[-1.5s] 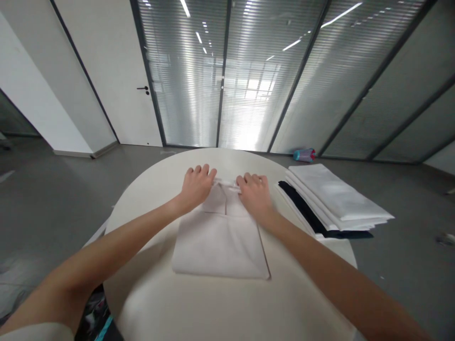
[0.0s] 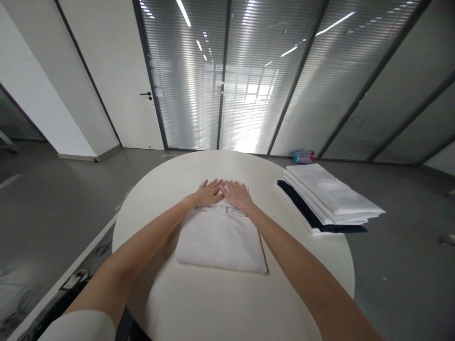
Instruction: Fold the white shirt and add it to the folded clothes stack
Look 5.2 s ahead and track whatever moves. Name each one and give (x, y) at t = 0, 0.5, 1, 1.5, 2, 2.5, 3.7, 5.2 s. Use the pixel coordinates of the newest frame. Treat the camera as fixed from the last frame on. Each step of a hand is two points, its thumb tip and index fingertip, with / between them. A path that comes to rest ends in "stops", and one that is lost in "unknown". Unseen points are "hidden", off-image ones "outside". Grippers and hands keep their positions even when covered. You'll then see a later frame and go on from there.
white shirt: (222, 227) (221, 226) (223, 217) (223, 218) (226, 223) (228, 230) (233, 239) (340, 196)
left hand: (224, 194)/(226, 183) (211, 188)/(208, 182) (202, 182)/(202, 171) (203, 209)/(204, 193) (203, 212)/(205, 205) (200, 214)/(213, 204) (229, 229)/(231, 210) (307, 183)/(321, 180)
right hand: (221, 189)/(225, 182) (234, 189)/(238, 186) (242, 181)/(249, 175) (241, 217)/(242, 201) (243, 214)/(242, 202) (250, 214)/(240, 200) (224, 223)/(225, 209) (355, 190)/(355, 195)

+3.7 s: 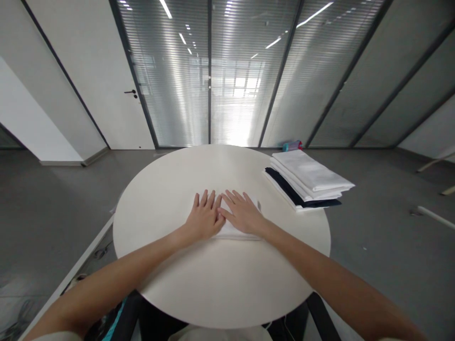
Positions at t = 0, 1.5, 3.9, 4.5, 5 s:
white shirt: (226, 220) (312, 176) (266, 146) stops
stack of folded clothes: (307, 181) (307, 181) (264, 164) (264, 160) (264, 160)
left hand: (223, 214)/(224, 196) (290, 167)/(302, 163) (251, 154)/(249, 145) (209, 235)/(221, 210) unknown
right hand: (218, 208)/(219, 196) (330, 169)/(330, 173) (293, 139)/(287, 143) (232, 230)/(222, 208) (232, 233)/(222, 210)

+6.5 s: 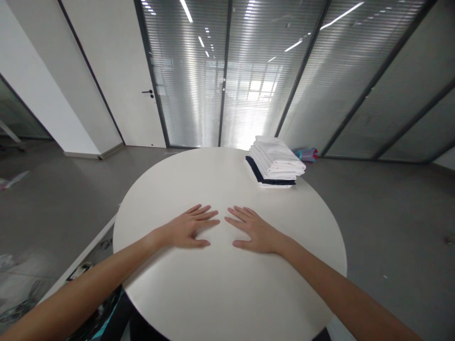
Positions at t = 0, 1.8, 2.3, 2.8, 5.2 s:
white shirt: (279, 152) (279, 152) (279, 152) (279, 152) (173, 151)
stack of folded clothes: (274, 167) (274, 167) (274, 167) (274, 167) (171, 170)
right hand: (233, 246)/(225, 219) (239, 216)/(242, 220) (240, 215)/(241, 218) (241, 214)/(239, 218) (174, 167)/(187, 151)

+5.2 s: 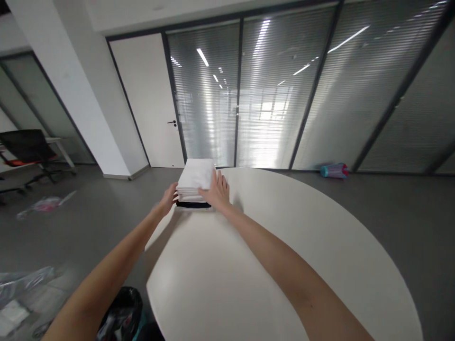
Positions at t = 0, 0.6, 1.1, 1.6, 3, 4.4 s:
white shirt: (196, 175) (215, 159) (263, 198) (263, 201) (239, 246) (238, 245)
left hand: (177, 183)/(183, 185) (207, 210)/(212, 203) (199, 207)/(207, 203) (209, 203)/(212, 200) (148, 270)/(164, 253) (218, 217)/(215, 217)
right hand: (197, 190)/(209, 175) (226, 156)/(221, 157) (281, 195)/(277, 196) (277, 202)/(281, 200) (354, 195)/(342, 195) (282, 240)/(282, 244)

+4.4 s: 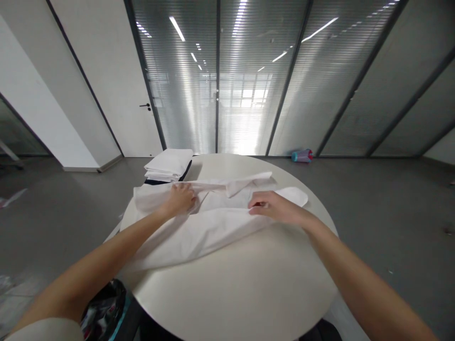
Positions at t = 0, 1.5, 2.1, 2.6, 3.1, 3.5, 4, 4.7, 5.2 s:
white shirt: (213, 220) (239, 245) (233, 246) (226, 243) (223, 243) (251, 204) (253, 178) (212, 197) (215, 186)
left hand: (196, 199)/(194, 199) (247, 223)/(243, 214) (227, 234)/(235, 222) (193, 170)/(192, 173) (179, 193)/(181, 182) (227, 234)/(222, 185) (220, 206)/(220, 194) (204, 171)/(192, 160) (207, 151)/(196, 145)
right hand: (249, 209)/(250, 213) (380, 173)/(378, 174) (269, 190)/(261, 187) (260, 203)/(245, 197) (249, 196)/(245, 199) (271, 148)/(269, 143) (278, 106)/(283, 107) (239, 193)/(233, 191) (254, 184)/(255, 156)

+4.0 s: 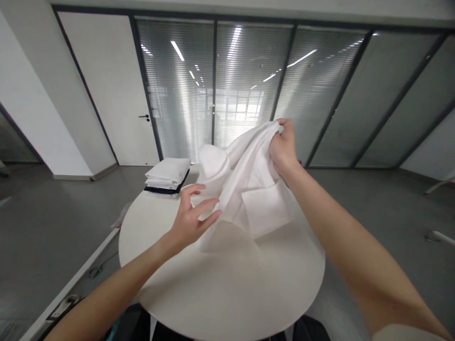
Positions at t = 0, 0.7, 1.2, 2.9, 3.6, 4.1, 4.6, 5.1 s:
white shirt: (245, 185) (210, 202) (213, 191) (237, 180) stops
second white shirt: (168, 170) (168, 170) (168, 170) (176, 161) (209, 198) (210, 207) stops
left hand: (217, 208)/(217, 198) (203, 178)/(193, 168) (207, 161)/(198, 156) (176, 157)/(176, 153) (175, 199)/(177, 188) (201, 222)/(200, 215) (142, 211)/(146, 208) (215, 222)/(212, 219)
right hand: (264, 127)/(268, 128) (233, 198)/(228, 197) (246, 190)/(247, 166) (231, 198)/(231, 193) (246, 194)/(245, 187) (221, 216)/(222, 210) (294, 182)/(293, 179) (232, 215)/(226, 219)

